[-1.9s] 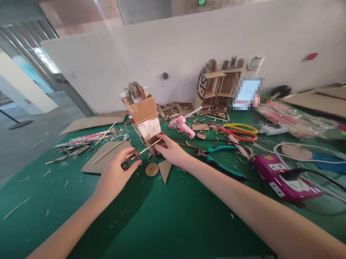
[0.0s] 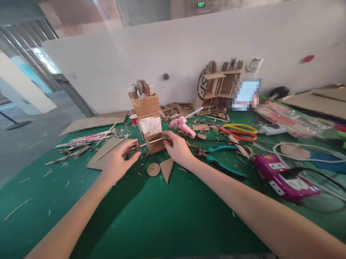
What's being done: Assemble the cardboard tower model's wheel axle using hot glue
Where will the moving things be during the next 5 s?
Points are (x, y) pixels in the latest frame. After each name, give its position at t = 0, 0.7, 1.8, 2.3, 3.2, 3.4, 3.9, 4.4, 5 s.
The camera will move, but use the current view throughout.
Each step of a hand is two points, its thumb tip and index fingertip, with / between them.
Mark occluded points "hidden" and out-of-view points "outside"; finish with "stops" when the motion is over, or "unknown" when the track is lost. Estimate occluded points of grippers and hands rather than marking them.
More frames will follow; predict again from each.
wooden axle with cardboard wheel: (138, 147) (141, 149) (141, 151) (141, 151) (141, 151) (141, 151) (140, 150) (140, 151) (147, 150)
left hand: (141, 152)/(138, 141) (143, 154)/(141, 144) (126, 146)/(125, 148) (134, 155)/(134, 153) (136, 157)/(133, 160) (136, 158)/(134, 153) (129, 152)/(129, 153) (125, 148)/(123, 155) (154, 152)/(150, 146)
right hand: (166, 142)/(162, 134) (166, 142)/(163, 142) (167, 144)/(164, 142) (164, 142)/(164, 141) (164, 142)/(164, 141) (165, 142)/(164, 141) (164, 144)/(162, 142) stops

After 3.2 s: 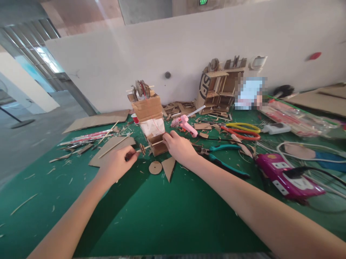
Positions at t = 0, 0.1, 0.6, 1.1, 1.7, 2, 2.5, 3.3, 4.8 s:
left hand: (138, 155)/(135, 158) (138, 156)/(135, 151) (131, 150)/(131, 151) (127, 146)/(125, 153) (156, 150)/(151, 144) (154, 150)/(151, 144) (154, 151)/(151, 143) (154, 151)/(150, 143) (139, 155)/(137, 149)

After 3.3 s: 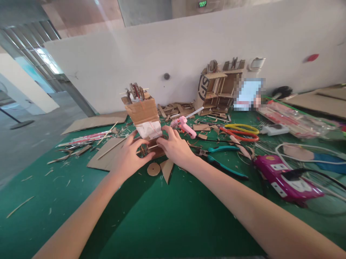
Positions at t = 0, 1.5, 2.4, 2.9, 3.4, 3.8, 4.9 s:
left hand: (152, 152)/(149, 144) (138, 157)/(135, 150) (138, 156)/(136, 160) (140, 157)/(133, 162) (141, 157)/(133, 163) (139, 155)/(132, 163) (138, 154)/(137, 155)

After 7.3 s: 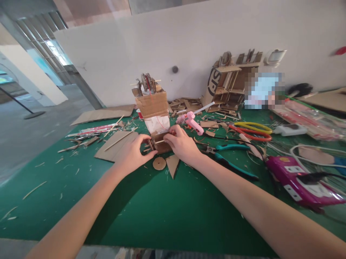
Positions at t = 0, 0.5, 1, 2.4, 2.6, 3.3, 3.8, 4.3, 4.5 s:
wooden axle with cardboard wheel: (153, 145) (152, 144) (152, 144) (160, 146) (161, 146) (158, 147) (156, 145) stops
left hand: (155, 151)/(151, 140) (154, 150)/(152, 141) (153, 151)/(152, 141) (155, 150)/(156, 152) (154, 151)/(157, 153) (148, 143)/(142, 154) (158, 152)/(153, 139) (155, 150)/(155, 141) (153, 151)/(156, 141)

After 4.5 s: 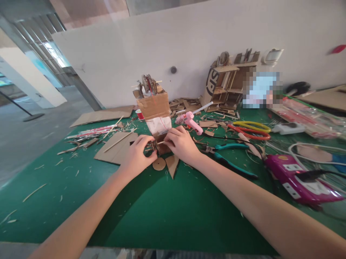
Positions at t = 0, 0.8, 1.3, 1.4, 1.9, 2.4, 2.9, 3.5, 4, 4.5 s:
cardboard tower model: (155, 113) (156, 113) (154, 113) (152, 113) (151, 112) (150, 114) (151, 112) (149, 115) (149, 114) (146, 114)
wooden axle with cardboard wheel: (155, 145) (161, 146) (162, 145) (164, 144) (160, 144) (167, 144) (171, 141) (169, 143) stops
pink hot glue gun: (189, 121) (189, 121) (189, 121) (189, 121) (189, 121) (187, 120) (197, 125) (194, 145) stops
left hand: (153, 151)/(155, 142) (153, 147)/(153, 146) (146, 141)/(141, 152) (142, 139)/(138, 135) (153, 137)/(146, 111) (153, 137)/(145, 119) (153, 132)/(143, 116) (153, 139)/(143, 121) (153, 139)/(143, 121) (146, 133)/(130, 110)
right hand: (166, 141)/(166, 143) (170, 137)/(164, 138) (165, 145)/(161, 140) (168, 142)/(161, 139) (174, 139)/(174, 136) (187, 124)/(193, 126) (192, 135)/(200, 143) (194, 152)/(179, 143) (194, 151)/(196, 154) (193, 152)/(189, 151)

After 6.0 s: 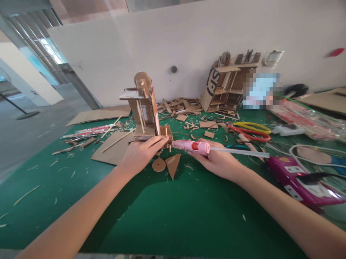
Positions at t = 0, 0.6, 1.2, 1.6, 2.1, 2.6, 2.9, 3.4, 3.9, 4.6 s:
pink hot glue gun: (192, 146) (193, 146) (192, 147) (194, 146) (191, 152) (187, 164) (189, 154) (188, 151) stops
left hand: (155, 147)/(167, 139) (155, 147)/(167, 138) (156, 148)/(166, 137) (158, 147)/(165, 133) (158, 144)/(163, 127) (159, 145)/(165, 131) (160, 147)/(165, 137) (161, 146)/(165, 135) (160, 146)/(166, 134) (159, 146)/(167, 133)
right hand: (192, 152)/(198, 154) (192, 152)/(199, 155) (192, 152)/(197, 155) (193, 151)/(199, 155) (196, 155)/(194, 152) (197, 163)/(195, 162) (198, 158)/(195, 156) (194, 155)/(197, 158) stops

